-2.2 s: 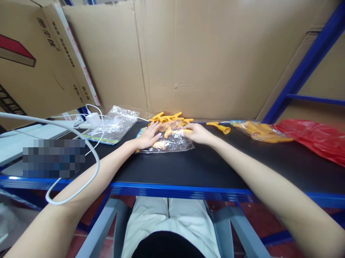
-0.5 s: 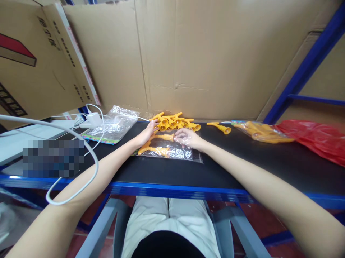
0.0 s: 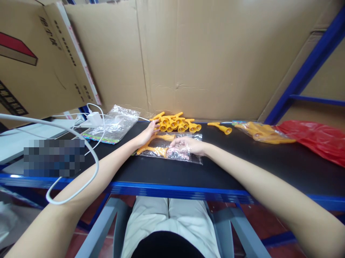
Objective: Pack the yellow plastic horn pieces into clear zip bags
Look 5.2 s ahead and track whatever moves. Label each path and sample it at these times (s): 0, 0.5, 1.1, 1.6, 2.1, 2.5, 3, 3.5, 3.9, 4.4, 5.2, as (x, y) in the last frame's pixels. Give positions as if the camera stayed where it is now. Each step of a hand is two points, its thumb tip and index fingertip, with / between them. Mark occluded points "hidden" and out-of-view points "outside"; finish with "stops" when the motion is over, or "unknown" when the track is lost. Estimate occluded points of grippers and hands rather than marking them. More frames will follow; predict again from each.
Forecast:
clear zip bag with colorful header: (170, 148) (170, 148) (164, 140) (164, 140) (164, 140) (164, 140) (167, 145) (167, 149) (167, 149) (167, 143) (167, 143)
yellow plastic horn piece: (220, 128) (220, 128) (219, 127) (225, 135) (229, 136) (212, 134) (184, 136) (182, 138) (181, 139) (167, 133) (165, 135)
left hand: (153, 120)/(160, 118) (163, 130)/(164, 125) (157, 130)/(158, 125) (157, 131)/(158, 127) (157, 131)/(158, 127) (157, 131)/(158, 127) (161, 133)/(161, 132) (161, 132)/(164, 134) (160, 131)/(165, 133) (156, 123)/(163, 122) (160, 133)/(161, 125)
right hand: (172, 150)/(171, 150) (171, 153)/(166, 152) (217, 123)/(219, 123) (219, 131)/(219, 129) (234, 141)/(237, 141) (220, 137)/(218, 138) (191, 139)/(193, 142) (189, 140)/(191, 143) (187, 141)/(191, 144) (178, 137)/(176, 132) (176, 140)/(174, 137)

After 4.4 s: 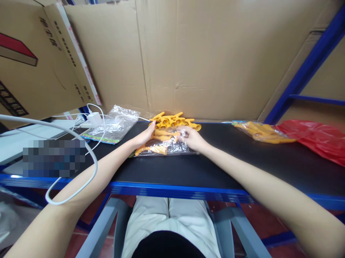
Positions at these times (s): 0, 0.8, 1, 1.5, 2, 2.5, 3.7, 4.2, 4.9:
yellow plastic horn piece: hidden hidden hidden hidden hidden (193, 127) (202, 131) (192, 138) (176, 141)
left hand: (156, 123)/(163, 122) (160, 133)/(161, 125) (159, 137)/(163, 132) (160, 138)/(160, 142) (162, 138)/(159, 141) (161, 136)/(158, 139) (160, 135)/(158, 138) (160, 135)/(158, 138) (158, 127)/(160, 132)
right hand: (178, 137)/(176, 131) (176, 139)/(174, 137) (174, 138)/(174, 139) (172, 146)/(166, 144) (176, 153)/(170, 153) (203, 125)/(197, 122) (201, 135)/(196, 130) (190, 142)/(185, 139) (178, 143)/(176, 142)

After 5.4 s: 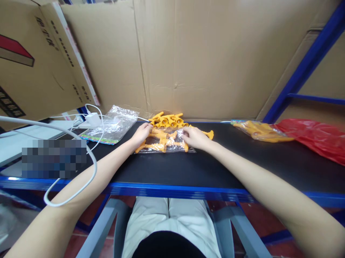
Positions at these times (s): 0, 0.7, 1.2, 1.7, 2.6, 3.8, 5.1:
yellow plastic horn piece: (175, 143) (161, 142) (160, 141) (160, 141) hidden hidden hidden
yellow plastic horn piece: (203, 133) (203, 133) (202, 133) (194, 141) (172, 137) (169, 141) hidden
right hand: (183, 136)/(181, 138) (184, 137)/(180, 137) (206, 137)/(207, 136) (194, 144)/(195, 143) (178, 142)/(175, 140) (175, 142)/(172, 141) (174, 140)/(178, 147)

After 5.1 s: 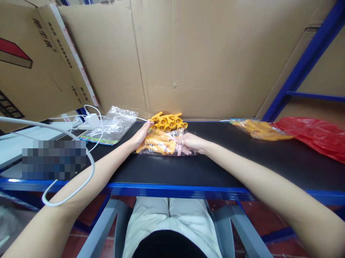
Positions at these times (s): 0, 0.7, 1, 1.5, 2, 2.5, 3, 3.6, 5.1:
clear zip bag with colorful header: (166, 143) (166, 142) (167, 144) (174, 149) (181, 155) (197, 150) (200, 146) (182, 149) (176, 149)
left hand: (150, 121)/(157, 123) (156, 127)/(159, 125) (153, 122)/(156, 128) (159, 133)/(160, 133) (167, 139)/(168, 139) (182, 128)/(183, 131) (187, 125)/(186, 128) (164, 128)/(162, 128) (158, 133)/(161, 136)
right hand: (173, 140)/(177, 147) (179, 133)/(179, 140) (183, 128)/(185, 132) (194, 125)/(202, 129) (199, 138)/(207, 145) (211, 125)/(210, 127) (213, 117)/(211, 119) (198, 125)/(195, 126) (195, 134)/(193, 138)

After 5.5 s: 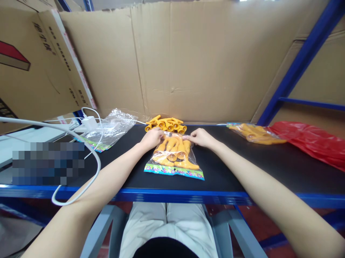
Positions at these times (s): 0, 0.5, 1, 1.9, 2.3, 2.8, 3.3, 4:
clear zip bag with colorful header: (174, 154) (179, 159) (177, 162) (270, 131) (307, 119) (277, 124) (255, 127) (265, 130)
left hand: (159, 136)/(161, 140) (167, 136)/(168, 141) (167, 135)/(168, 139) (160, 134)/(164, 135) (161, 134)/(165, 136) (161, 135)/(165, 137) (162, 135)/(165, 137) (147, 130)/(147, 123)
right hand: (184, 137)/(193, 144) (187, 127)/(188, 131) (181, 144)/(179, 145) unknown

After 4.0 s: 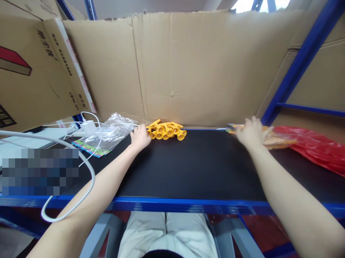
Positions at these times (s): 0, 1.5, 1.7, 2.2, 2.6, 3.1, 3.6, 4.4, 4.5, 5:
clear zip bag with colorful header: (265, 135) (258, 135) stops
pile of yellow plastic horn pieces: (167, 130) (176, 129) (180, 130) (188, 130) stops
clear zip bag with colorful header: (109, 133) (112, 131) (113, 130) (142, 118) (134, 131) (141, 136) (138, 138) (139, 139) (139, 141) (145, 143)
yellow plastic horn piece: hidden (156, 128) (160, 129) (168, 129) (170, 128) (169, 124) (174, 142) (170, 143) (168, 145) (161, 145)
left hand: (146, 135)/(146, 127) (128, 136)/(129, 135) (125, 130)/(127, 126) (146, 127)/(152, 123) (143, 140)/(148, 140) (151, 143)/(153, 147) (160, 146)/(156, 150) (164, 146)/(162, 148) (165, 146)/(161, 148) (130, 137)/(125, 134)
right hand: (237, 125)/(241, 118) (157, 134)/(156, 134) (162, 135)/(161, 134) (168, 136)/(168, 133) (172, 135)/(172, 130) (173, 127)/(174, 123) (182, 146)/(179, 139) (174, 148)/(172, 141) (171, 149)/(170, 142) (170, 151)/(170, 145)

